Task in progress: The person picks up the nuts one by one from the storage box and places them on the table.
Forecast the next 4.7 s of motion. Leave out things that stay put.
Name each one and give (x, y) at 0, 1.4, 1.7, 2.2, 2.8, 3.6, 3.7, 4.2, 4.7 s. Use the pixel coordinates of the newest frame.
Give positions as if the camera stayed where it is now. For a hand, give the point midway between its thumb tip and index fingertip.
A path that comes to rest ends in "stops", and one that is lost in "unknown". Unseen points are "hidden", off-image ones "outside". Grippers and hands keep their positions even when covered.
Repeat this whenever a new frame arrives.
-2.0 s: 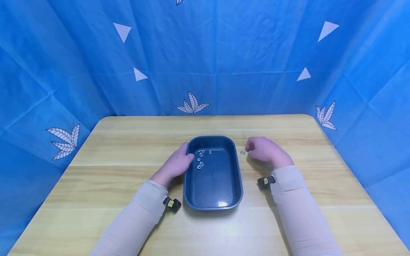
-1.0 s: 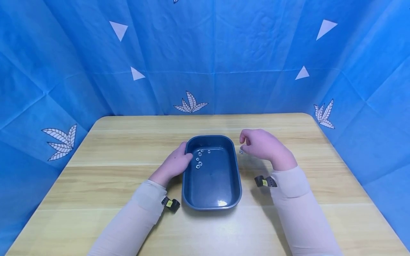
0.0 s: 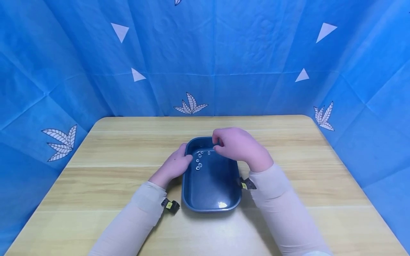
right hand: (212, 147) (195, 167) (195, 169) (197, 172) (200, 172) (202, 166) (203, 165) (204, 163) (207, 160)

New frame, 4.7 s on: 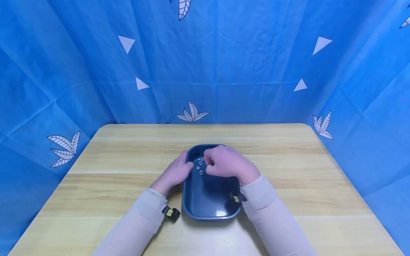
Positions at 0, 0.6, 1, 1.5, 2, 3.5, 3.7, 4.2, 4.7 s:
silver hex nut: hidden hidden (222, 157) (236, 151) (249, 149) (253, 160) stops
right hand: (208, 167) (215, 162) (224, 157) (238, 151) (250, 149) (253, 161) (252, 161) (252, 161) (251, 156)

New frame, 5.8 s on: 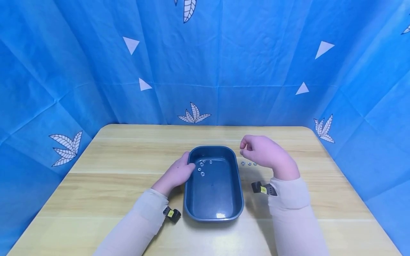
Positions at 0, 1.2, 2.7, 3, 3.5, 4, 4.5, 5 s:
silver hex nut: (202, 174) (202, 174) (202, 174) (204, 177) (208, 181) (209, 183) (208, 182) hidden
right hand: (240, 151) (215, 157) (201, 177) (203, 179) (207, 182) stops

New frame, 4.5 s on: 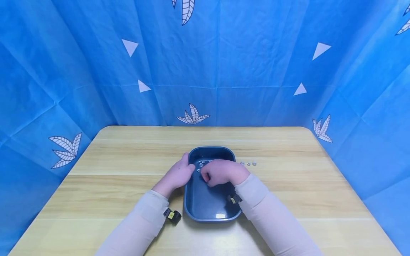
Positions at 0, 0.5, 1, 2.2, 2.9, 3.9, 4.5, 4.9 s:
silver hex nut: (208, 183) hidden hidden (211, 169) (220, 164) (238, 158) (255, 155) (257, 157)
right hand: (207, 183) (208, 181) (207, 174) (211, 169) (219, 166) (239, 158) (255, 156) (257, 158)

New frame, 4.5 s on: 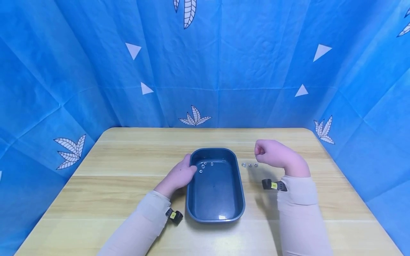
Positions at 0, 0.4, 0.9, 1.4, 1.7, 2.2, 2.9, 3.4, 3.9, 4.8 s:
silver hex nut: (256, 156) (259, 158) (261, 160) (261, 162) stops
right hand: (257, 157) (259, 159) (262, 161) (261, 163) (260, 164) (260, 165) (260, 165) (259, 161) (258, 155) (234, 154)

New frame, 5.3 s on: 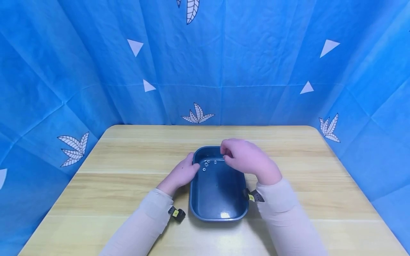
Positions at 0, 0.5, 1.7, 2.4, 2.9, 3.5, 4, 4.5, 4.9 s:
small silver hex nut: (204, 169) (204, 169) (204, 169) (206, 172) hidden hidden hidden hidden (220, 168)
right hand: (221, 156) (210, 160) (205, 172) (208, 176) (212, 178) (215, 182) (215, 180) (215, 174) (221, 169)

